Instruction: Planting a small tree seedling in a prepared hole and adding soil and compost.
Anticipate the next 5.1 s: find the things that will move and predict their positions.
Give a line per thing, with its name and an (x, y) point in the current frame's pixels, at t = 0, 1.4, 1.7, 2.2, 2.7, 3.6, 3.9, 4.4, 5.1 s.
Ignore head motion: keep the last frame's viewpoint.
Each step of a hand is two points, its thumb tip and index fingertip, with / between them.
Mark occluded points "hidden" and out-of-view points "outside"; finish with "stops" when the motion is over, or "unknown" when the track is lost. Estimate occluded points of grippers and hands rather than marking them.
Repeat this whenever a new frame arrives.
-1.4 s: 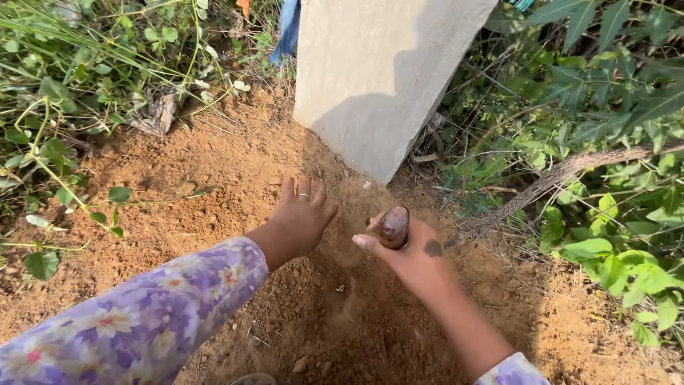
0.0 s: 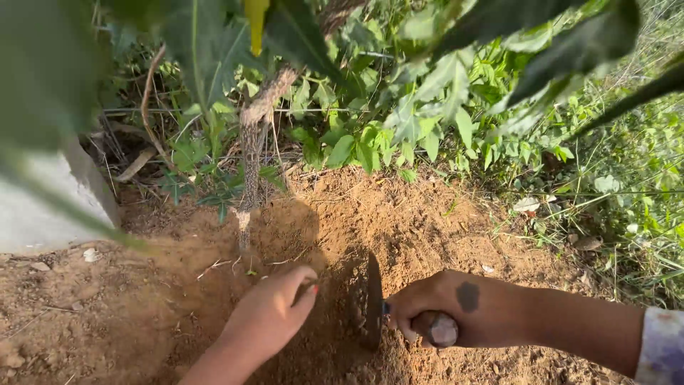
hand hoe with wooden handle: (389, 310) (655, 337) (642, 350) (634, 355) stops
clear plastic bag of compost: hidden outside outside outside outside outside outside outside (662, 277)
left hand: (313, 297)/(311, 288) outside outside/(665, 361) outside outside outside/(617, 366) outside/(615, 336) (595, 353)/(607, 330) (535, 218)/(535, 183)
right hand: (425, 350)/(414, 336) outside outside outside outside outside/(666, 378) outside outside (654, 274)/(647, 238)

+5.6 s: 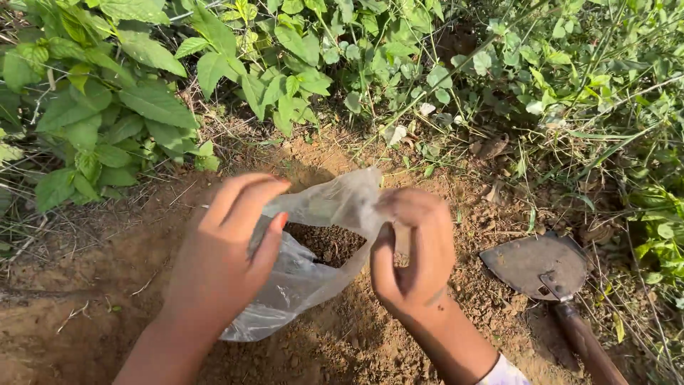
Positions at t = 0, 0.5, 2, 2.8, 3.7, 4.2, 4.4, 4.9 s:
clear plastic bag of compost: (310, 251) (311, 231) (298, 213) (300, 223) stops
small round green leaf: (326, 214) (320, 211) hidden (338, 210) (485, 133) (551, 198) stops
left hand: (282, 225)/(277, 183) (263, 245)/(269, 234) (290, 200)/(285, 174) (303, 203)/(301, 187) (318, 202)/(315, 188) (308, 199)/(313, 188) (300, 203)/(306, 199) (325, 223)/(324, 197)
right hand: (386, 225)/(384, 195) (351, 232)/(347, 193) (306, 222)/(306, 212) (327, 219)/(325, 202) (451, 169)/(496, 134) (319, 247)/(308, 240) (320, 241)/(321, 211) (329, 249)/(330, 206)

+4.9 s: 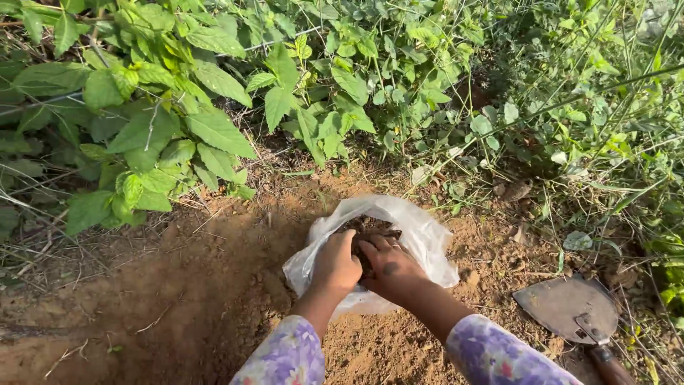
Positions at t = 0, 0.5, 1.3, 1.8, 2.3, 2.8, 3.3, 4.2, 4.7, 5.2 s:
left hand: (354, 257)/(352, 231) (330, 274)/(337, 247) (333, 242)/(332, 239) (341, 248)/(336, 237) (345, 249)/(337, 244) (347, 252)/(333, 238) (349, 290)/(339, 228) (351, 245)/(340, 226) (356, 245)/(347, 239) (348, 248)/(354, 250)
right hand: (363, 285)/(362, 240) (395, 265)/(391, 257) (357, 284)/(341, 247) (364, 255)/(370, 244) (368, 252)/(378, 248) (394, 262)/(378, 237) (366, 288)/(373, 254) (359, 262)/(362, 234) (362, 261)/(365, 230) (376, 264)/(375, 254)

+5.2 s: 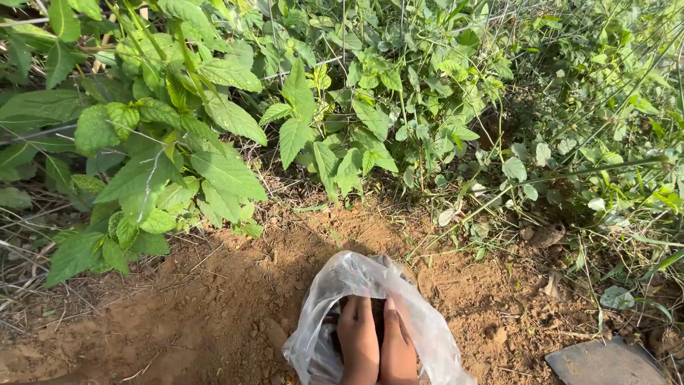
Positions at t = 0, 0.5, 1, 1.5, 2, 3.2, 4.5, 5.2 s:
handful of dark compost: (377, 318) (358, 303) (121, 237) (106, 278) (11, 363) outside stops
left hand: (364, 296)/(370, 296) (336, 288)/(351, 284) (79, 282)/(113, 287) (68, 269)/(82, 268) (12, 352)/outside outside (235, 296)/(226, 295) (366, 311)/(367, 309)
right hand: (393, 312)/(390, 298) (376, 298)/(365, 283) (54, 253)/(68, 240) (106, 236)/(104, 246) (51, 254)/(72, 263) (61, 309)/(36, 274) (342, 316)/(332, 300) (419, 316)/(401, 306)

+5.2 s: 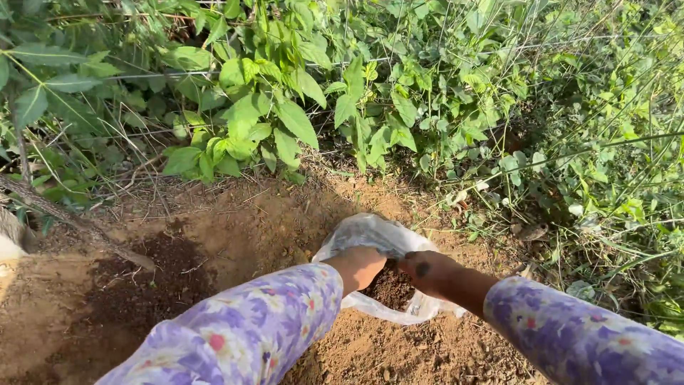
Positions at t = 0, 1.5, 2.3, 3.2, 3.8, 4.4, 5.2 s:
clear plastic bag of compost: (387, 273) (366, 268) stops
handful of dark compost: hidden hidden hidden (347, 252) (324, 226) (141, 198) (185, 198)
left hand: (374, 270)/(375, 271) (358, 296)/(346, 260) (365, 273)/(358, 267) (335, 239)/(343, 244) (305, 211)/(323, 221) (103, 165)/(124, 179) (126, 219)/(119, 231)
right hand: (417, 281)/(404, 273) (366, 288)/(365, 252) (358, 303)/(353, 278) (341, 257)/(345, 253) (328, 230)/(324, 220) (141, 169)/(130, 179) (172, 182)/(176, 188)

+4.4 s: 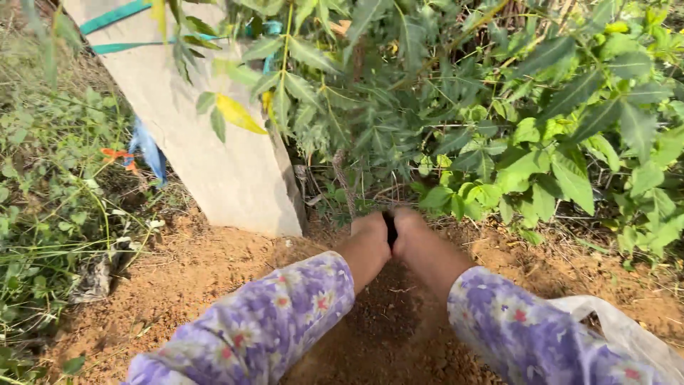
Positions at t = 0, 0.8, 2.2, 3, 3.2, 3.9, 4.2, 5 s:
clear plastic bag of compost: (615, 337) (615, 337) (615, 337) (615, 337) (615, 337) outside outside (631, 336)
handful of dark compost: (389, 228) (399, 233) (391, 259) stops
left hand: (385, 201)/(393, 213) (362, 237)/(357, 245) (335, 240)/(333, 224) (335, 259)/(325, 255) (349, 287)/(338, 273) (594, 300)/(588, 293) outside/(648, 374) (546, 306)/(588, 276)
right hand: (394, 205)/(383, 210) (403, 217)/(403, 223) (404, 226)/(413, 217) (401, 243)/(394, 218) (431, 243)/(430, 238) (616, 320)/(631, 325) outside outside

